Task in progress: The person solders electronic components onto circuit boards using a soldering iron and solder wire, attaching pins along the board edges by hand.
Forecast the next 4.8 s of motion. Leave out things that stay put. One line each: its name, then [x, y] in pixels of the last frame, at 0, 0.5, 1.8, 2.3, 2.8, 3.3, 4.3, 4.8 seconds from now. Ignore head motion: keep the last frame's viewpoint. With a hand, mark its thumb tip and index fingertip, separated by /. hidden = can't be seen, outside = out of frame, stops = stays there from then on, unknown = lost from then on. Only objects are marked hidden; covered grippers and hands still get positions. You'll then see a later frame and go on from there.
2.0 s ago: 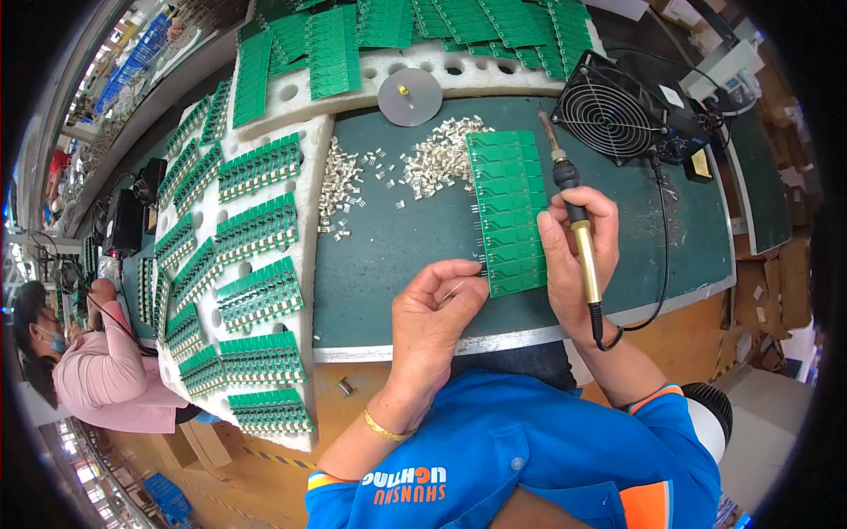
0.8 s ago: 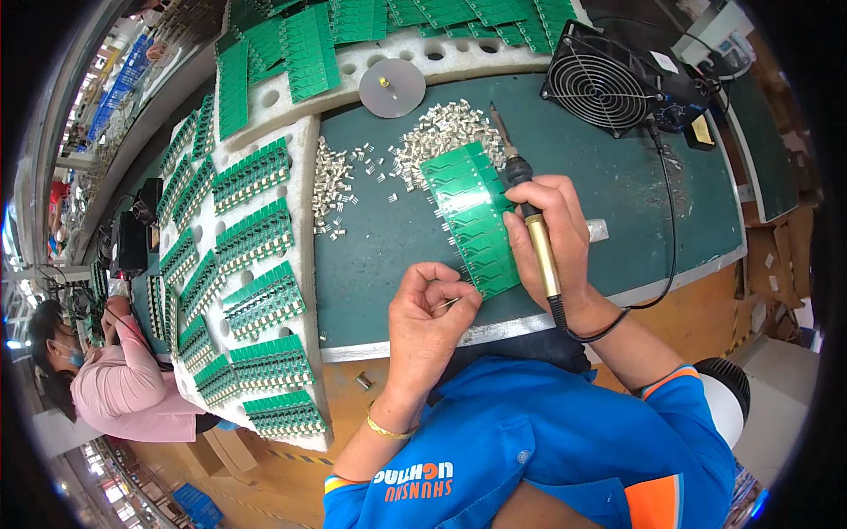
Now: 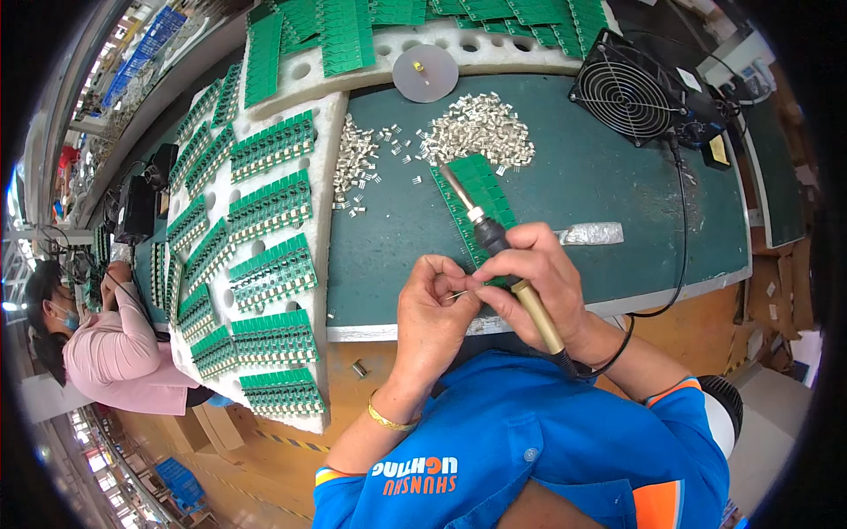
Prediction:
soldering iron with gold handle: [506, 261] [484, 270] [515, 267] [582, 310] [577, 320] stops
left hand: [479, 287]/[458, 272] [479, 290]/[460, 277] [476, 285]/[473, 284] [476, 289]/[471, 288] [474, 290]/[471, 288] [474, 288]/[471, 287] [475, 282]/[467, 273] [475, 285]/[462, 276]
right hand: [487, 285]/[489, 260] [470, 296]/[471, 273] [506, 290]/[501, 265] [582, 328]/[574, 311] [578, 329]/[568, 323] [573, 333]/[563, 328] stops

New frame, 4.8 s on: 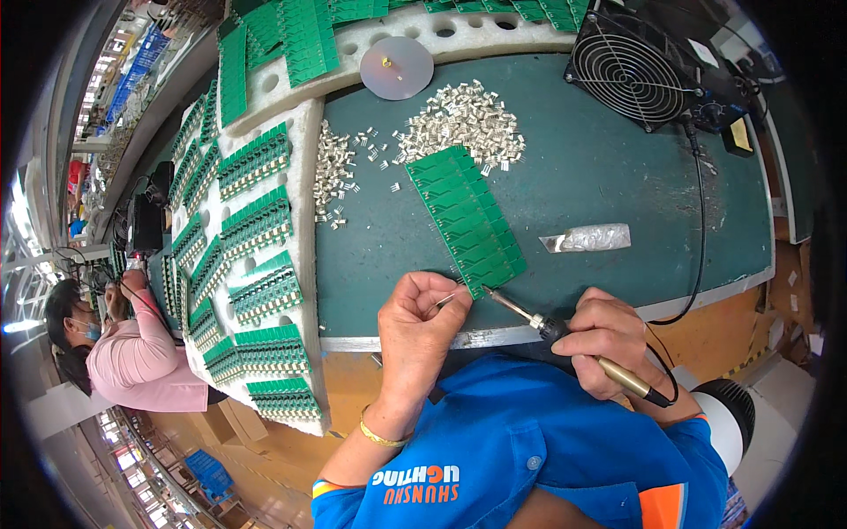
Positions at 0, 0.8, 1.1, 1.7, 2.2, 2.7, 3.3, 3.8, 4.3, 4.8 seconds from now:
green circuit board panel: [466, 218] [467, 218] [467, 219] [468, 222] [466, 220] [483, 217] [497, 206] [488, 218] [468, 231] [470, 232]
soldering iron with gold handle: [572, 340] [570, 341] [570, 340] [580, 340] [581, 313] [538, 275] [563, 258] [548, 273] [529, 294] [515, 315]
piece of solder wire: [446, 299] [445, 300] [445, 300] [444, 300] [445, 300] [463, 302] [460, 297] [444, 299] [428, 301] [481, 331]
left hand: [465, 294]/[451, 285] [467, 296]/[454, 285] [469, 297]/[455, 285] [468, 297]/[452, 284] [467, 295]/[452, 280] [487, 293]/[478, 274] [490, 289]/[483, 275] [464, 288]/[472, 268] [418, 309]/[419, 286] [481, 333]/[480, 317]
right hand: [569, 350]/[560, 345] [566, 351]/[554, 345] [566, 349]/[557, 344] [577, 348]/[568, 342] [573, 341]/[570, 318] [529, 301]/[518, 278] [541, 268]/[541, 262] [530, 289]/[522, 283] [513, 313]/[496, 308] [487, 342]/[488, 335]

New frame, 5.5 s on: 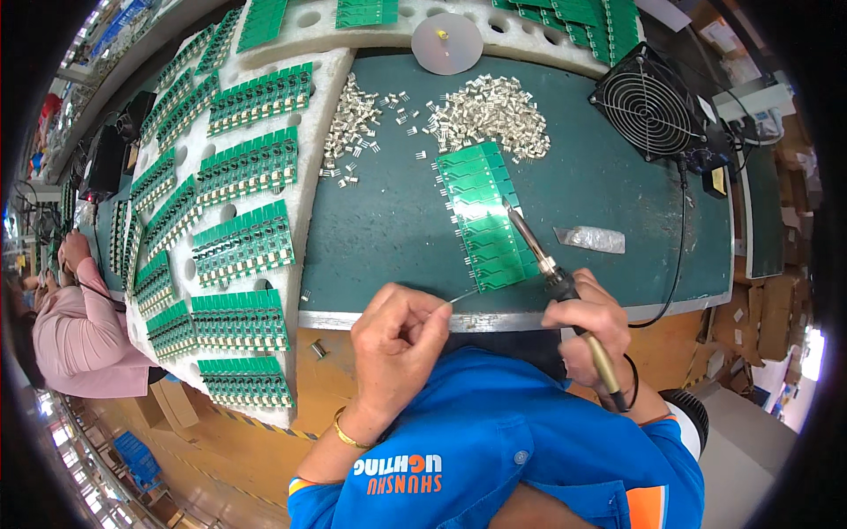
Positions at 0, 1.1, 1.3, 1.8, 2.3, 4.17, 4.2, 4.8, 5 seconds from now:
soldering iron with gold handle: [570, 304] [576, 337] [575, 337] [573, 334] [576, 332] [568, 340] stops
left hand: [445, 309]/[438, 314] [450, 300]/[446, 297] [451, 301]/[449, 297] stops
right hand: [547, 349]/[551, 312] [567, 343]/[563, 323] [563, 343]/[559, 323] [560, 336]/[557, 318] [563, 330]/[559, 315] [555, 349]/[554, 328] [555, 349]/[554, 328] [552, 355]/[553, 332] [553, 357]/[552, 333]

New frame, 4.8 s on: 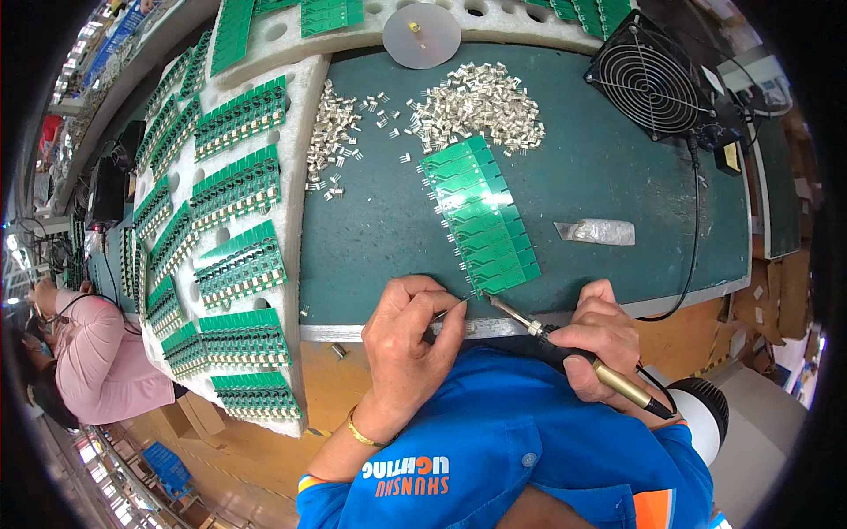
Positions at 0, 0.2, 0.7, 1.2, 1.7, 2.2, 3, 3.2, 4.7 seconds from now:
soldering iron with gold handle: [572, 350] [571, 350] [571, 353] [581, 350] [584, 347] [574, 315] [572, 310] [573, 307] [553, 274]
piece of solder wire: [463, 302] [463, 301] [465, 301] [462, 301] [441, 289] [440, 275] [452, 273] [452, 273] [439, 266]
left hand: [456, 306]/[453, 303] [456, 308]/[452, 304] [457, 307]/[453, 304] [454, 308]/[450, 305] [437, 298]/[427, 300] [430, 281]/[426, 282] [446, 280]/[442, 279] [445, 279]/[443, 279] [462, 271]/[451, 271]
right hand: [556, 360]/[555, 335] [556, 361]/[555, 336] [555, 364]/[556, 337] [571, 362]/[568, 338] [571, 371]/[574, 334] [562, 351]/[564, 309] [563, 313]/[564, 302] [563, 306]/[565, 297] [534, 318]/[539, 271]

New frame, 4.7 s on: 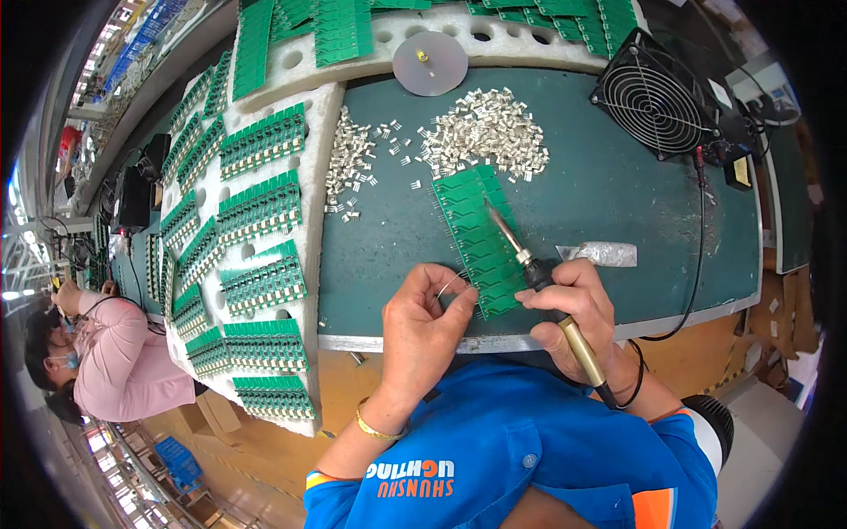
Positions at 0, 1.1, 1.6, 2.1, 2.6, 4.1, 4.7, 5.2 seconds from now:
soldering iron with gold handle: [551, 296] [565, 338] [564, 338] [564, 337] [563, 337] [583, 334] [571, 339] [571, 334]
piece of solder wire: [447, 284] [440, 276] [438, 275] [435, 273] [433, 271] [452, 276] [471, 282] [473, 283]
right hand: [530, 336]/[538, 293] [557, 358]/[554, 338] [554, 351]/[554, 339] [555, 345]/[557, 337] [553, 347]/[555, 340] [575, 348]/[577, 322] [562, 346]/[565, 325] [562, 339]/[562, 325]

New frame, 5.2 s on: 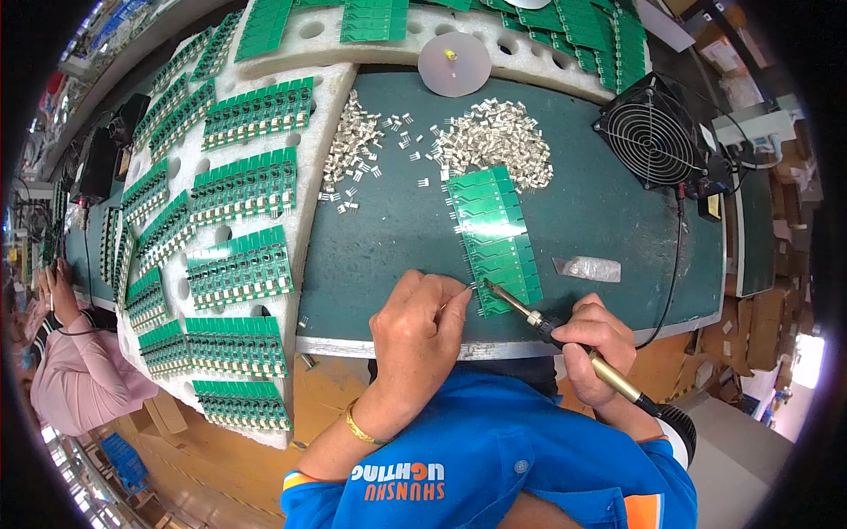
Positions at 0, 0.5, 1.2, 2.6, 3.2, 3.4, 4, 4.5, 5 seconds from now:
soldering iron with gold handle: [566, 341] [564, 341] [561, 342] [561, 350] [569, 353] [568, 351] [580, 322] [585, 315] [583, 310]
piece of solder wire: [468, 288] [468, 289] [469, 289] [472, 292] [471, 295] [462, 293] [433, 305] [433, 309] [442, 303]
left hand: [461, 294]/[455, 297] [461, 294]/[455, 296] [463, 293]/[456, 295] [463, 297]/[458, 298] [461, 300]/[456, 301] [452, 299]/[447, 300] [431, 306]/[419, 309] [427, 311]/[421, 310] [433, 308]/[425, 308]
right hand: [558, 346]/[559, 332] [552, 345]/[555, 333] [553, 346]/[552, 333] [550, 354]/[552, 342] [558, 356]/[561, 344] [558, 353]/[560, 341] [572, 329]/[569, 314] [578, 324]/[576, 309] [580, 318]/[575, 304]

